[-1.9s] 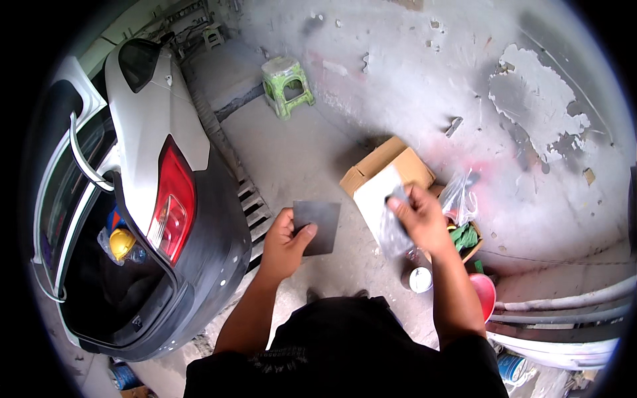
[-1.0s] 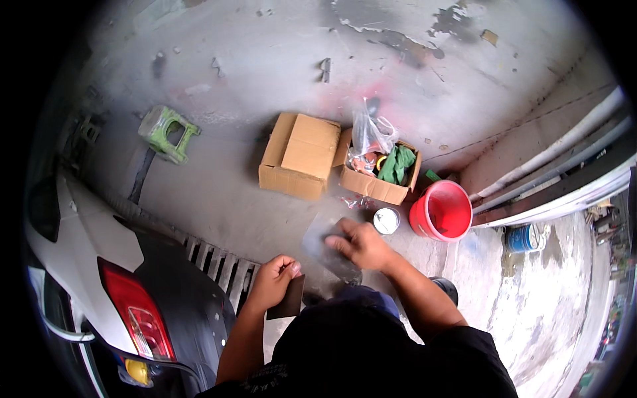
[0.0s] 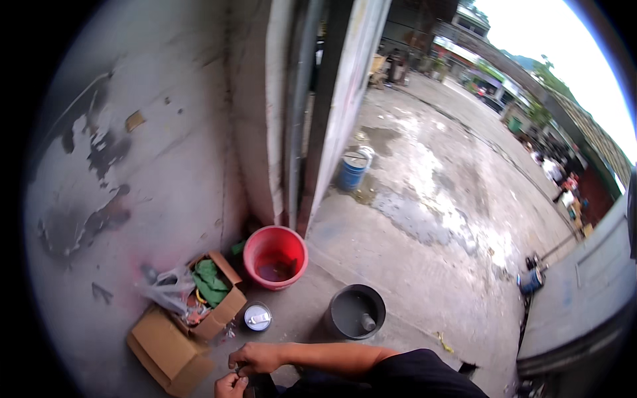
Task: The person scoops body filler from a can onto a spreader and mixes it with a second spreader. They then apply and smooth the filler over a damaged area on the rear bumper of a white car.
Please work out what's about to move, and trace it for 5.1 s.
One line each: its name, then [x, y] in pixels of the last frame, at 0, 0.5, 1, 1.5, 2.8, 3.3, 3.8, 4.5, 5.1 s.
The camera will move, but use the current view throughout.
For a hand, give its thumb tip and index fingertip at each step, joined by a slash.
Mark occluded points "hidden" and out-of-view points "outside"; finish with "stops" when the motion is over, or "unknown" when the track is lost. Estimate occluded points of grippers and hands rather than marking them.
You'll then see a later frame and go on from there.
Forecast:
dark rectangular spreader: [255, 390] [233, 369] [245, 380] [255, 389] [228, 361] [225, 363] [231, 357] stops
shiny metal spreader: [267, 384] [242, 372] [257, 375] [268, 378] [231, 348] [228, 350] [234, 343] [238, 344] [237, 337]
round metal can lid: [258, 317] [258, 317] [258, 317] [258, 317] [258, 317] [258, 317] [258, 319] [278, 302] [262, 323]
small white hardener tube: [259, 318] [259, 318] [259, 318] [259, 318] [295, 323] [295, 334] [287, 336] stops
left hand: [241, 379]/[242, 378] [225, 365]/[227, 366] [219, 363]/[228, 371] [259, 373]/[256, 377] [222, 348]/[219, 346] [214, 348]/[217, 350] [223, 342]/[224, 342] stops
right hand: [243, 375]/[232, 365] [241, 361]/[238, 353] [269, 373]/[269, 365] [272, 377]/[274, 367] [298, 329]/[304, 323] [292, 327]/[299, 323] [273, 315]/[275, 311] [289, 303]/[291, 300] [260, 341]/[257, 340]

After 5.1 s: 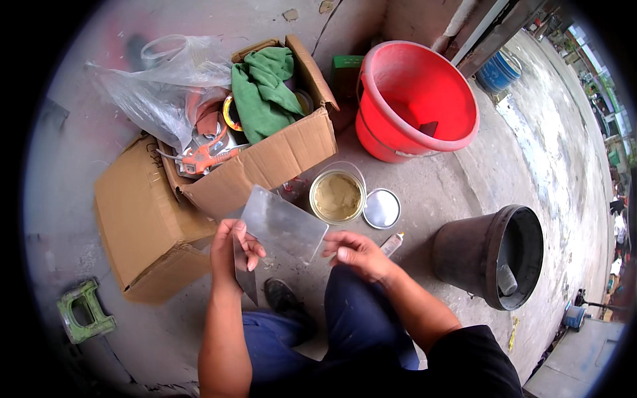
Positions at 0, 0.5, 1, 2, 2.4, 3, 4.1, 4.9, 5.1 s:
dark rectangular spreader: [245, 271] [256, 253] [249, 263] [277, 250] [298, 247] [300, 246] [263, 214] [263, 209] [274, 214]
shiny metal spreader: [284, 225] [352, 193] [339, 189] [356, 189] [380, 224] [336, 216] [353, 186] [355, 182] [361, 171]
dollop of beige body filler: hidden hidden hidden hidden hidden [318, 221] [262, 185] [258, 177] [269, 178]
left hand: [239, 221]/[245, 228] [246, 217]/[258, 231] [232, 221]/[244, 245] [261, 229]/[263, 224] [286, 232]/[291, 222] [294, 234]/[301, 220] [248, 213]/[248, 194] [248, 205]/[248, 187] [257, 205]/[261, 190]
right hand: [338, 250]/[327, 244] [362, 202]/[358, 193] [333, 201]/[335, 200] [369, 201]/[361, 192] [392, 236]/[382, 224] [372, 240]/[349, 235] [360, 184]/[360, 183] [366, 177]/[363, 168] [379, 173]/[380, 165]

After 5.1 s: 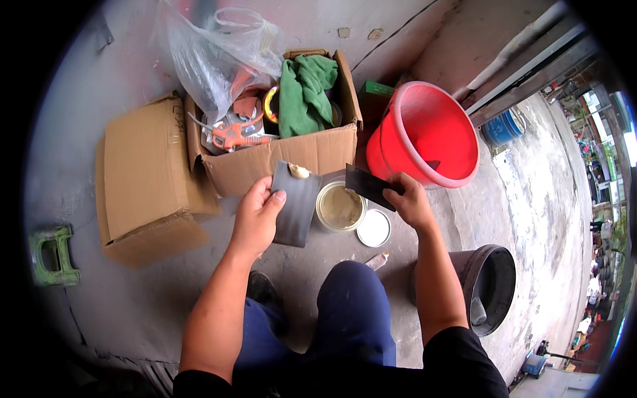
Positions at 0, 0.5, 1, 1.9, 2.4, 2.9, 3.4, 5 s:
dark rectangular spreader: [295, 204] [323, 219] [326, 233] [321, 206] [327, 213] [317, 232] [307, 205] [317, 232]
shiny metal spreader: [371, 187] [405, 200] [373, 239] [396, 218] [380, 206] [355, 218] [379, 215] [357, 210]
dollop of beige body filler: [299, 171] [343, 195] [344, 213] [334, 188] [364, 195] [335, 211] [300, 169] [335, 212]
left hand: [282, 192]/[287, 180] [318, 210]/[325, 198] [318, 228]/[330, 211] [309, 208]/[312, 198] [320, 224]/[326, 207] [311, 223]/[314, 204] [293, 197]/[297, 182] [309, 229]/[316, 209]
right hand: [386, 192]/[388, 185] [422, 212]/[432, 208] [385, 249]/[391, 244] [400, 223]/[403, 206] [389, 216]/[390, 189] [372, 236]/[359, 219] [386, 214]/[389, 196] [384, 234]/[361, 218]

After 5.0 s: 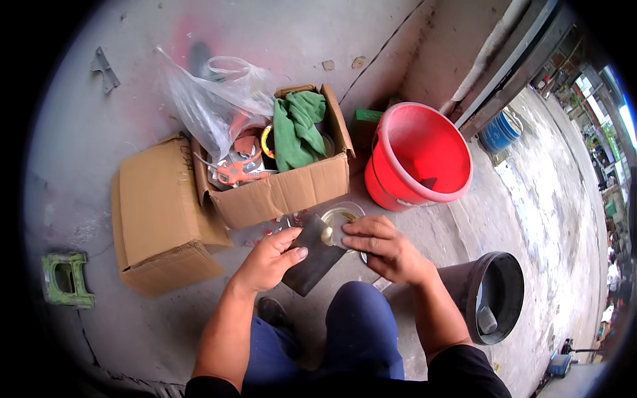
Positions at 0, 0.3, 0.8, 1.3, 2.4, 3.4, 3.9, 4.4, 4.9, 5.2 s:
dark rectangular spreader: [313, 255] [329, 259] [315, 256] [280, 265] [273, 251] [279, 255] [291, 239] [311, 233] stops
shiny metal spreader: [345, 233] [371, 232] [329, 220] [292, 237] [282, 219] [295, 228] [299, 213] [303, 196] stops
round metal can lid: [367, 256] [367, 256] [367, 256] [375, 245] [345, 226] stops
small white hardener tube: [381, 284] [381, 284] [381, 284] [381, 284] [381, 284] [378, 286] [380, 259] [343, 252] [340, 246] [341, 247]
dollop of beige body filler: [327, 236] [339, 237] [321, 231] [280, 246] [273, 228] [279, 232] [293, 213] [318, 211] [322, 211] [323, 213]
left hand: [304, 252]/[311, 235] [320, 256]/[329, 240] [306, 254]/[313, 236] [272, 264]/[277, 247] [265, 252]/[268, 233] [275, 253]/[275, 231] [284, 236]/[285, 220] [305, 233]/[305, 221] stops
right hand: [374, 253]/[348, 240] [379, 237]/[380, 214] [400, 226]/[400, 229] [390, 258]/[393, 259] [339, 262]/[334, 253] [384, 279]/[391, 282] [381, 250]/[385, 242] [348, 241]/[352, 228] [344, 232]/[345, 219] [346, 229]/[345, 217]

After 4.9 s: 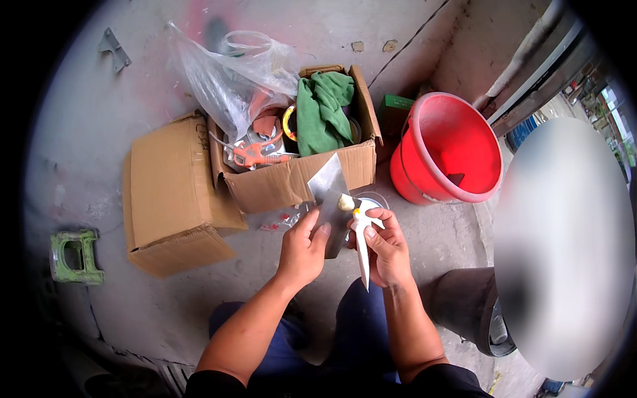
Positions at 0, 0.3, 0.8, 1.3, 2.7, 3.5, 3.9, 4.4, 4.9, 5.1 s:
dark rectangular spreader: [335, 224] [335, 227] [337, 228] [337, 227] [337, 226] [311, 222] [327, 341] hidden hidden hidden
shiny metal spreader: [329, 183] [330, 185] [331, 187] [332, 187] [329, 185] [317, 181] [374, 285] hidden hidden hidden
small white hardener tube: [362, 244] [362, 245] [360, 244] [356, 245] [377, 235] [363, 224] [370, 226] stops
dollop of beige body filler: [345, 202] [347, 205] [349, 207] [350, 207] [346, 202] [314, 194] [343, 300] hidden hidden hidden
left hand: [326, 226]/[328, 206] [325, 228]/[327, 208] [327, 229]/[329, 209] [328, 230]/[330, 209] [327, 228]/[328, 212] [299, 226]/[303, 211] [316, 344]/[335, 302] unknown
right hand: [368, 228]/[370, 213] [371, 225]/[370, 212] [371, 226]/[370, 211] [371, 225]/[369, 214] [391, 222]/[397, 205] [362, 241]/[364, 240] [382, 312]/[382, 316] unknown

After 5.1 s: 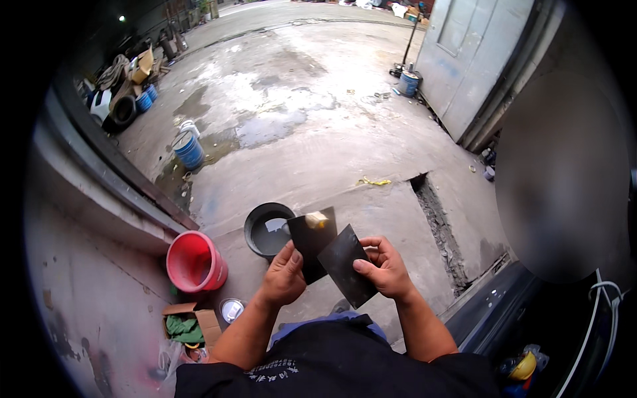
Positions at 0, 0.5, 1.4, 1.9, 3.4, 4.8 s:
dark rectangular spreader: [314, 244] [366, 224] [389, 132] [417, 136] [433, 97] [436, 93]
shiny metal spreader: [349, 266] [424, 208] [413, 130] [440, 128] [448, 94] [460, 88]
dollop of beige body filler: [317, 220] [415, 200] [394, 127] [423, 132] [441, 91] [458, 86]
left hand: [296, 253]/[308, 232] [349, 210]/[375, 216] [380, 126]/[393, 128] [409, 119]/[427, 136] [429, 91]/[435, 96] [432, 84]/[441, 97]
right hand: [357, 264]/[357, 243] [434, 227]/[434, 202] [415, 152]/[409, 131] [451, 149]/[440, 130] [447, 104]/[447, 94] [463, 96]/[465, 87]

